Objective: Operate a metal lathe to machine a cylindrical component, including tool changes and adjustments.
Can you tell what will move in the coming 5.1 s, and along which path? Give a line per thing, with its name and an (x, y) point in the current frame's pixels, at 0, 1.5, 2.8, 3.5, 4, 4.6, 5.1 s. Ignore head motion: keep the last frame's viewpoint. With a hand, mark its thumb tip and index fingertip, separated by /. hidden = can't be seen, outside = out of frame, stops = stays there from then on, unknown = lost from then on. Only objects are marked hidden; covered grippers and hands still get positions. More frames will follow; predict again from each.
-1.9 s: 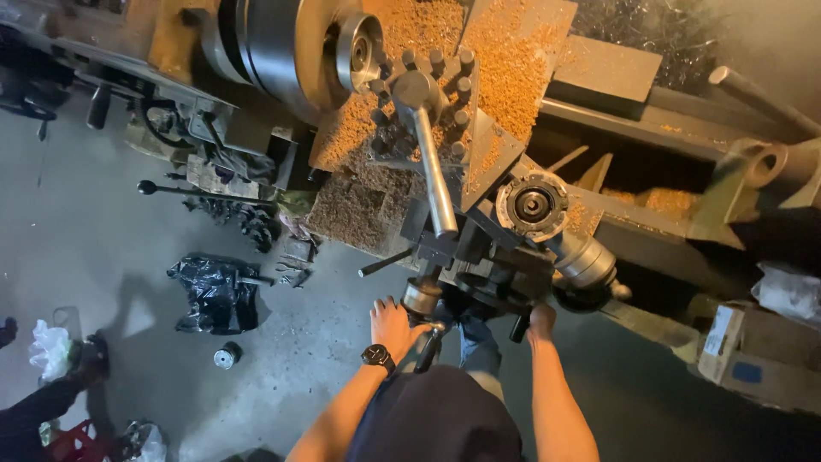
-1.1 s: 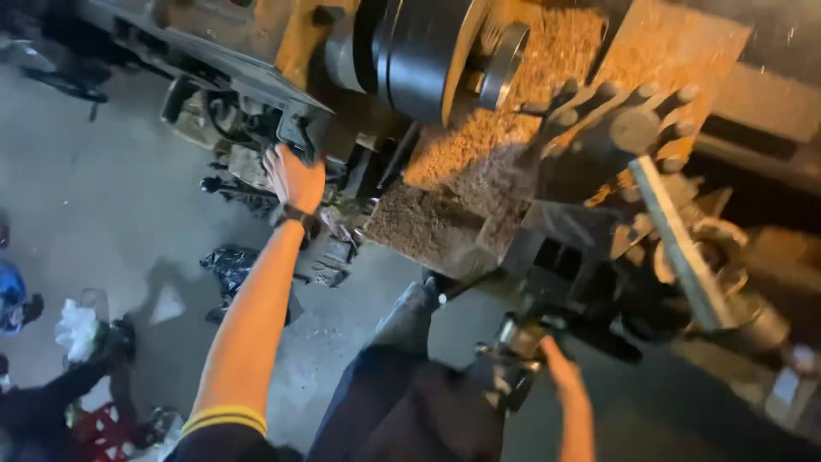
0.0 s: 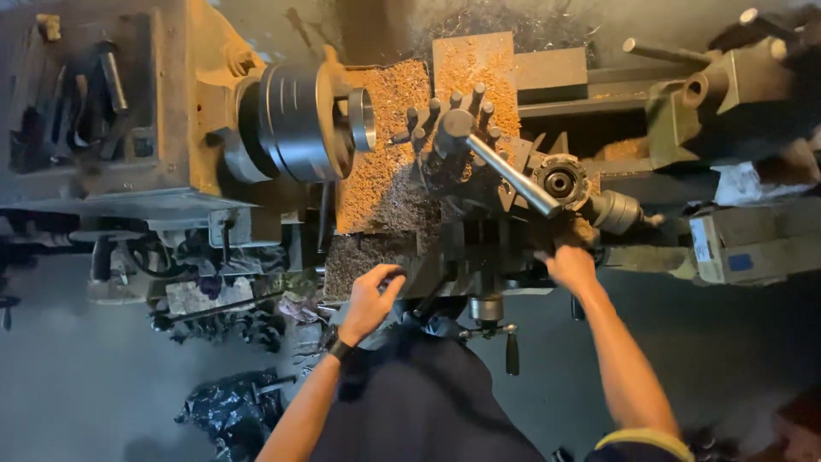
round lathe chuck: (301, 122) (279, 102) (317, 124) (309, 123) stops
short metal pipe: hidden (401, 279) (272, 33) (421, 249) (561, 240) (579, 226) hidden
left hand: (402, 281)/(400, 271) (320, 107)/(295, 65) (306, 168)/(329, 150) (340, 221)/(353, 208) (459, 287)/(462, 292) (434, 274)/(438, 276) (428, 252)/(431, 247)
right hand: (539, 258)/(555, 242) (379, 300)/(385, 289) (238, 51)/(241, 33) (402, 258)/(409, 247) (549, 259)/(545, 236) (577, 260)/(591, 249) (639, 150)/(689, 134)

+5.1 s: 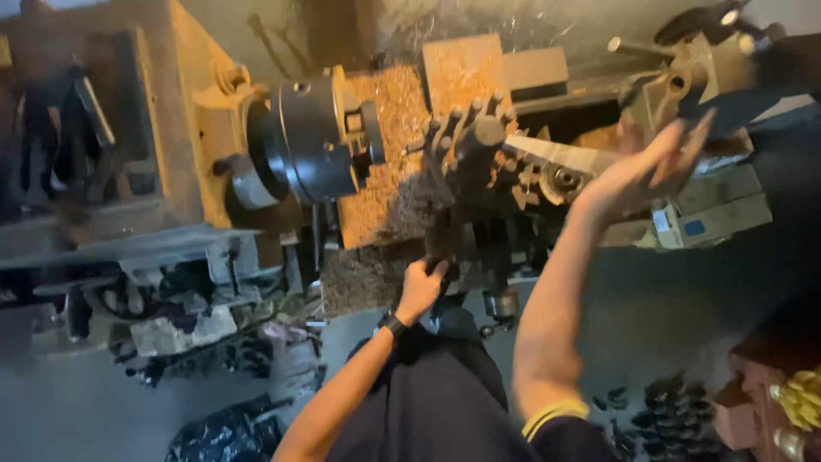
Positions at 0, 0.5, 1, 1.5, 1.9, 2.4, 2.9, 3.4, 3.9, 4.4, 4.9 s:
square tool post with bolts and long handle: (475, 148) (474, 153) (469, 152) (478, 164) (475, 153) (469, 148) (477, 159) stops
silver cross-slide crank with dial: (502, 314) (502, 314) (502, 314) (502, 314) (502, 314) (502, 314) (502, 314) (494, 321) (498, 348) (503, 324) (501, 322)
black carriage handwheel: (556, 272) (556, 272) (556, 272) (556, 272) (556, 272) (556, 272) (556, 272) (556, 272) (556, 272) (536, 286) (540, 286)
short metal pipe: hidden hidden hidden hidden hidden (549, 228) (622, 157) (587, 267) (567, 234) hidden hidden
left hand: (445, 266)/(445, 261) (437, 249)/(435, 249) (434, 260)/(433, 260) (532, 223)/(532, 207) (617, 209)/(591, 196) (598, 199)/(581, 202) (559, 292)/(547, 275) (525, 347)/(508, 345) (493, 368)/(488, 372) (512, 363)/(489, 345) (235, 279)/(210, 285)
right hand: (669, 156)/(703, 137) (574, 158)/(577, 114) (638, 104)/(613, 80) (638, 222)/(613, 226) (561, 268)/(578, 247) (545, 249)/(542, 224) (623, 184)/(616, 166) (585, 281)/(579, 258) (562, 253)/(559, 236) (575, 289)/(580, 306) (523, 289)/(524, 283)

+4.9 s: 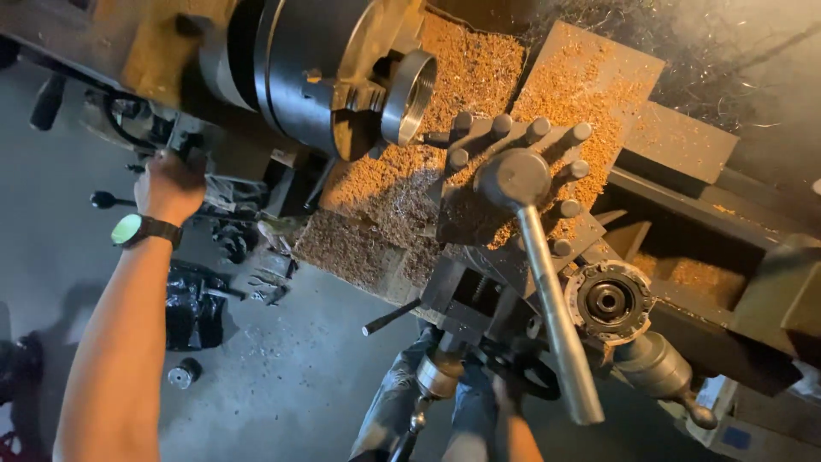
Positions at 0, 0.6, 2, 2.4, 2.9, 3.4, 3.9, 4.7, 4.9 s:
silver cross-slide crank with dial: (432, 391) (432, 391) (424, 377) (424, 385) (430, 385) (430, 389) (431, 383) (436, 382) (433, 376)
black carriage handwheel: (520, 370) (501, 368) (513, 365) stops
small black switch lever: (183, 151) (203, 165) stops
left hand: (198, 156)/(173, 146) (391, 390)/(386, 391) (433, 384)/(433, 385) (439, 391)/(434, 382) (448, 391)/(437, 382) (453, 391)/(431, 377) (451, 387)/(430, 375) (458, 389)/(438, 372) (453, 383)/(428, 367)
right hand: (500, 359)/(507, 353) (523, 400)/(518, 400) (524, 363)/(528, 358) (541, 374)/(539, 376) (544, 374)/(540, 377) (540, 372)/(538, 373) (545, 376)/(541, 377) (542, 354)/(537, 352) (549, 366)/(539, 356)

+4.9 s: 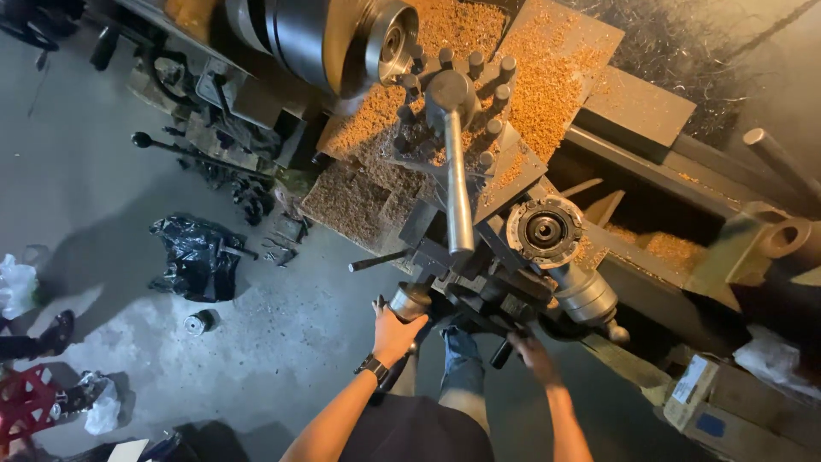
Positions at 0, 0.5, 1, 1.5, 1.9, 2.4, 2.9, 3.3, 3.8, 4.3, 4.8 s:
left hand: (423, 318)/(404, 305) (480, 337)/(469, 330) (479, 304)/(475, 307) (467, 302)/(459, 307) (477, 307)/(438, 288) (462, 297)/(459, 296) (471, 304)/(456, 304) (463, 300)/(452, 294) (469, 296)/(444, 287) (475, 302)/(456, 304) (466, 291)/(463, 296)
right hand: (523, 327)/(516, 321) (495, 331)/(506, 316) (486, 330)/(506, 320) (484, 331)/(501, 326) (481, 328)/(497, 318) (484, 330)/(496, 325) (485, 335)/(499, 316) (479, 330)/(495, 324) (486, 333)/(499, 319) (480, 325)/(495, 314) (486, 333)/(500, 322)

